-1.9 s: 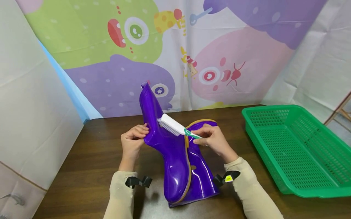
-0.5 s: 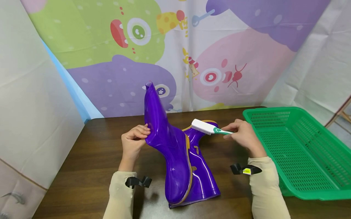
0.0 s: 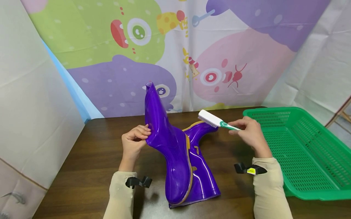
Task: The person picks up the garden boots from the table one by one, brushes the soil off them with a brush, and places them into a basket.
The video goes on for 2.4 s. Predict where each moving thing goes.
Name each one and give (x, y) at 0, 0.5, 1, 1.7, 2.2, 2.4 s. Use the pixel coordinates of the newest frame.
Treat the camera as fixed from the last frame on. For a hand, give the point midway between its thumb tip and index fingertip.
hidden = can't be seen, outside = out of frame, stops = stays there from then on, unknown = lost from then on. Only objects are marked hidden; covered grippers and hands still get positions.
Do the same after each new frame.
purple rubber boot: (169, 145) (170, 145) (169, 141) (175, 130) (184, 131) (189, 127)
white and green brush: (217, 122) (220, 117) (223, 122) (233, 122) (239, 119) (245, 118)
left hand: (149, 137) (151, 137) (151, 131) (166, 104) (179, 100) (185, 96)
right hand: (225, 127) (227, 124) (230, 129) (240, 130) (245, 127) (250, 127)

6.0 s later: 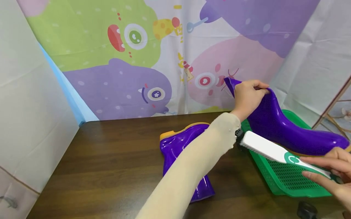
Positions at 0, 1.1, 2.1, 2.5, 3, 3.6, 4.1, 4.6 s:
purple rubber boot: (275, 125) (266, 147) (254, 142) (256, 140) stops
white and green brush: (284, 156) (275, 153) (262, 150) (258, 148) (257, 148) (250, 147) (240, 145) (231, 142)
left hand: (263, 89) (256, 121) (245, 124) (249, 124) (252, 130) (230, 131) (210, 130) (190, 128)
right hand: (294, 160) (287, 158) (274, 154) (270, 153) (268, 153) (259, 151) (248, 148) (240, 146)

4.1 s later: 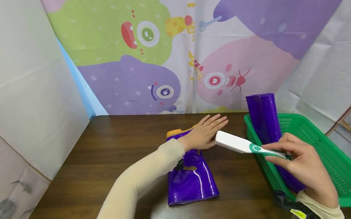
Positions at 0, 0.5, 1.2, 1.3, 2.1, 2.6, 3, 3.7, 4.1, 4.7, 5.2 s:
purple rubber boot: (191, 164) (191, 164) (191, 164) (191, 164) (191, 164) (191, 164) (188, 160) (187, 158) (186, 156) (187, 151) (190, 145)
white and green brush: (249, 147) (239, 143) (227, 141) (225, 141) (218, 141) (217, 142) (216, 143) (218, 142) (215, 142) (207, 143) (197, 151)
left hand: (218, 130) (198, 127) (176, 129) (175, 130) (170, 143) (172, 150) (173, 151) (174, 149) (172, 145) (174, 132) (173, 125)
right hand: (258, 151) (249, 147) (234, 144) (233, 144) (226, 144) (223, 145) (223, 145) (224, 145) (222, 145) (213, 146) (205, 152)

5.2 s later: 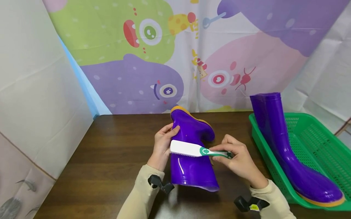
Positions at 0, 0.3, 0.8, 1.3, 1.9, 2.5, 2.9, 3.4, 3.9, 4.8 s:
purple rubber boot: (191, 150) (191, 151) (188, 152) (185, 151) (182, 153) stops
white and green brush: (200, 151) (203, 151) (205, 155) (215, 153) (220, 141) (202, 150) (215, 153) (220, 149) (195, 157) (215, 167)
left hand: (176, 125) (174, 125) (175, 130) (174, 130) (172, 132) stops
right hand: (208, 152) (211, 152) (212, 154) (221, 153) (227, 145) (209, 151) (222, 153) (227, 150) (204, 157) (222, 163)

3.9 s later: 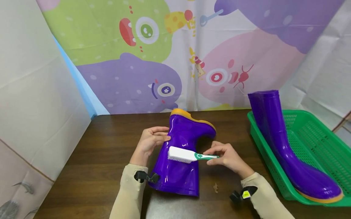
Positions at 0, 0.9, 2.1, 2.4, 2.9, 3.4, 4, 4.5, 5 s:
purple rubber boot: (180, 152) (180, 152) (170, 150) (170, 151) (171, 151) (171, 151) (170, 151) (167, 141) (166, 124)
white and green brush: (194, 156) (214, 165) (208, 143) (189, 156) (198, 162) (213, 165) (214, 162) (217, 162) (222, 162)
left hand: (169, 132) (170, 134) (157, 130) (157, 130) (158, 131) (157, 131) (159, 130) (164, 121) (168, 112)
right hand: (203, 156) (221, 162) (214, 146) (197, 158) (205, 164) (221, 162) (221, 160) (224, 159) (229, 159)

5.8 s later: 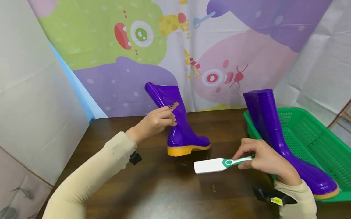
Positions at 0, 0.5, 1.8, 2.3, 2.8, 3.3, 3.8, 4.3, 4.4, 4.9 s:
purple rubber boot: (178, 123) (180, 127) (180, 133) (181, 134) (181, 136) (179, 136) (181, 134) stops
white and green brush: (223, 164) (224, 164) (217, 139) (191, 128) (181, 131) (199, 124) (204, 121) (181, 135) (183, 133) (194, 134)
left hand: (173, 122) (169, 134) (167, 141) (167, 142) (170, 143) (169, 144) (169, 145) (170, 146) (170, 146) (172, 147)
right hand: (231, 161) (232, 160) (224, 140) (200, 132) (189, 135) (206, 129) (211, 127) (190, 138) (190, 137) (201, 137)

